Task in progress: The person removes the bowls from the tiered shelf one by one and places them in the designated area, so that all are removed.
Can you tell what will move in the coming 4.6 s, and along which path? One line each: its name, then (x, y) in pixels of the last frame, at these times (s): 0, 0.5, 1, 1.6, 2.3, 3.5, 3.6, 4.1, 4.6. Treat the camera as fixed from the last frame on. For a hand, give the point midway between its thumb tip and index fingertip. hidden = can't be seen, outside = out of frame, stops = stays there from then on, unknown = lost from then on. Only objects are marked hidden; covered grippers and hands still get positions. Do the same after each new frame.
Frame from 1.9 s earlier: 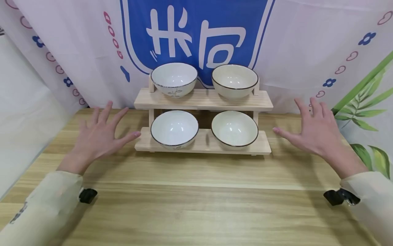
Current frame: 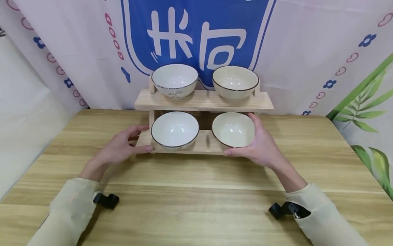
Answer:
cream bowl with brown rim: (233, 130) (233, 130) (231, 134) (233, 142) (216, 163) (178, 181) (174, 181) (161, 183) (152, 182)
right hand: (232, 130) (232, 129) (229, 133) (230, 140) (213, 162) (176, 178) (173, 178) (160, 180) (152, 178)

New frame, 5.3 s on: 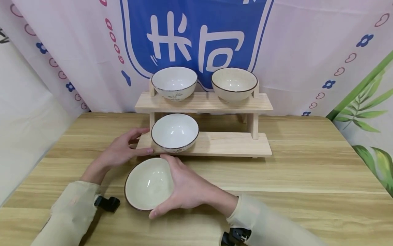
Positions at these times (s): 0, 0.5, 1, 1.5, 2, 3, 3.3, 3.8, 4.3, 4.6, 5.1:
white floral bowl with dark rim: (175, 132) (175, 132) (175, 132) (175, 132) (175, 132) (174, 132) (174, 131) (179, 136) (188, 145) (194, 151) (204, 164)
right hand: (151, 181) (148, 183) (147, 171) (169, 141) (180, 131) (172, 131) (172, 130) (178, 135) (187, 143) (193, 150) (203, 162)

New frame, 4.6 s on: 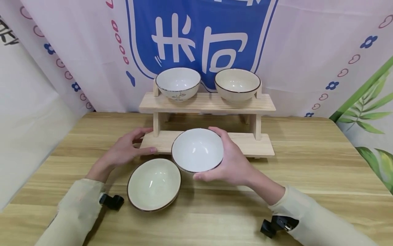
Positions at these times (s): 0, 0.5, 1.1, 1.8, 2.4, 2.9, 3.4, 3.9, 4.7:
white floral bowl with dark rim: (197, 151) (207, 163) (210, 180) (210, 184) stops
right hand: (196, 150) (206, 162) (208, 177) (208, 182) (207, 183) (213, 172) (245, 113) (252, 87) (235, 83)

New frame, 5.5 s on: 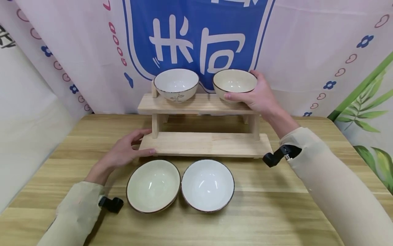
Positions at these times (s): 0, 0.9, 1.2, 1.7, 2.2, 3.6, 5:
cream bowl with brown rim: (235, 85) (246, 94) (252, 102) (262, 123) (264, 150) (263, 183) (258, 189)
right hand: (233, 82) (244, 91) (249, 98) (259, 122) (262, 150) (263, 181) (259, 168)

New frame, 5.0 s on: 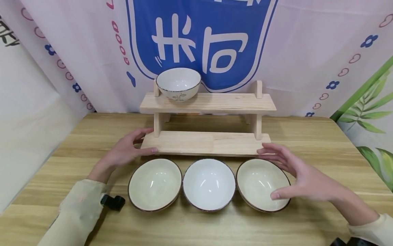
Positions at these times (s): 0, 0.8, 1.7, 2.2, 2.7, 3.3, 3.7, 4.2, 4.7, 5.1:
white floral bowl with dark rim: (179, 84) (179, 84) (179, 84) (179, 84) (178, 83) (178, 83) (182, 85) (190, 92) (198, 96) (214, 101)
right hand: (261, 167) (230, 107) (195, 85) (183, 84) (179, 80) (177, 80) (181, 82) (190, 88) (199, 92) (214, 98)

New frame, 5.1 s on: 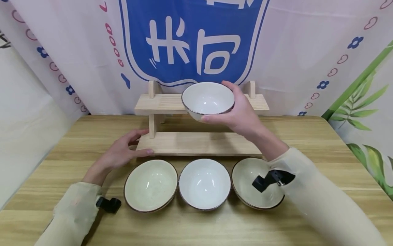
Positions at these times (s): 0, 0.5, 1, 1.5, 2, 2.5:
white floral bowl with dark rim: (208, 101) (241, 112) (278, 137) (304, 158) (310, 170) (311, 177)
right hand: (209, 98) (239, 109) (277, 138) (305, 160) (311, 171) (312, 176)

